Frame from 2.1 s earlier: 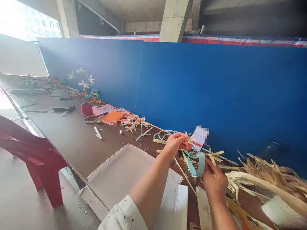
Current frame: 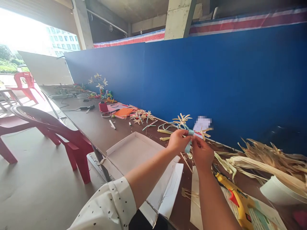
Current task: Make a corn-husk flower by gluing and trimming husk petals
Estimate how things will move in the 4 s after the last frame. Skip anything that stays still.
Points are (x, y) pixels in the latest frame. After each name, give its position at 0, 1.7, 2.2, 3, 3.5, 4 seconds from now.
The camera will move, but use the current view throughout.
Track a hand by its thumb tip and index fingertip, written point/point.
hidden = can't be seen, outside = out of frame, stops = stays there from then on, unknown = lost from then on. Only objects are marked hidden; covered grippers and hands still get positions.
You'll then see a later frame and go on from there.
light blue ribbon strip: (189, 137) hidden (172, 134) stops
corn-husk flower on a stem: (182, 121) hidden (153, 125) stops
small corn-husk flower: (204, 133) (189, 148) (188, 149) (188, 149) (192, 152) (199, 152)
small corn-husk petal: hidden (157, 160) (157, 160) (157, 164) (193, 146) (199, 151)
right hand: (193, 139)/(193, 135) (191, 150)/(189, 147) (191, 150)/(189, 149) (191, 151)/(189, 149) (198, 151)/(198, 149) (203, 148)/(201, 148)

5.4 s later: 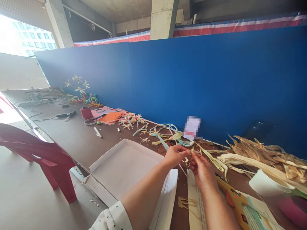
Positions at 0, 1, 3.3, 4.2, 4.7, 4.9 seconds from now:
small corn-husk flower: (190, 155) (185, 152) (195, 156) (199, 159) (195, 156) (195, 156)
left hand: (191, 151)/(189, 154) (184, 148)/(181, 151) (197, 156)/(194, 159) (203, 163)/(199, 161) (201, 161)/(198, 162) (201, 161)/(198, 163)
right hand: (191, 152)/(191, 152) (181, 153)/(182, 155) (201, 157)/(200, 156) (200, 158)/(201, 158) (209, 156)/(212, 154) (228, 158)/(228, 160)

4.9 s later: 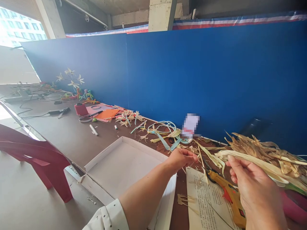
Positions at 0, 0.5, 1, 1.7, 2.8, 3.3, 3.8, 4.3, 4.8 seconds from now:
left hand: (201, 158)/(197, 160) (200, 154)/(196, 158) (198, 155)/(195, 159) (203, 157)/(198, 160) (195, 150)/(192, 153) (192, 149)/(190, 152) (195, 152)/(192, 155) (202, 162)/(196, 161) (202, 156)/(197, 158)
right hand: (229, 155)/(228, 157) (209, 166)/(210, 170) (198, 183)/(202, 191) (206, 164)/(206, 163) (200, 156)/(200, 162) (193, 171)/(192, 174) (199, 160)/(200, 159) (204, 160)/(204, 158) (203, 156)/(200, 156)

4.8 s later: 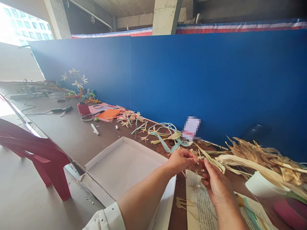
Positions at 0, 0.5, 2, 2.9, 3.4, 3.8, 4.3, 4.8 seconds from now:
right hand: (203, 159)/(200, 160) (203, 160)/(202, 160) (209, 159)/(208, 158) (209, 159)/(207, 158) (211, 159)/(210, 158) (208, 159)/(207, 158) stops

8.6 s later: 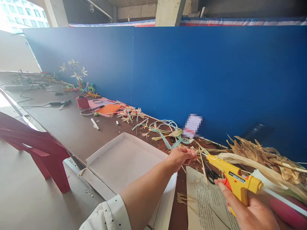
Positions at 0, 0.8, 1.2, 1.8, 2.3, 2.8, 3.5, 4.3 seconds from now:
right hand: (221, 186)/(221, 185) (220, 184)/(221, 184) (221, 184)/(222, 184) (220, 185)/(223, 189) (220, 183)/(225, 195) (219, 182)/(223, 192) (219, 184)/(222, 186) (218, 183)/(222, 185)

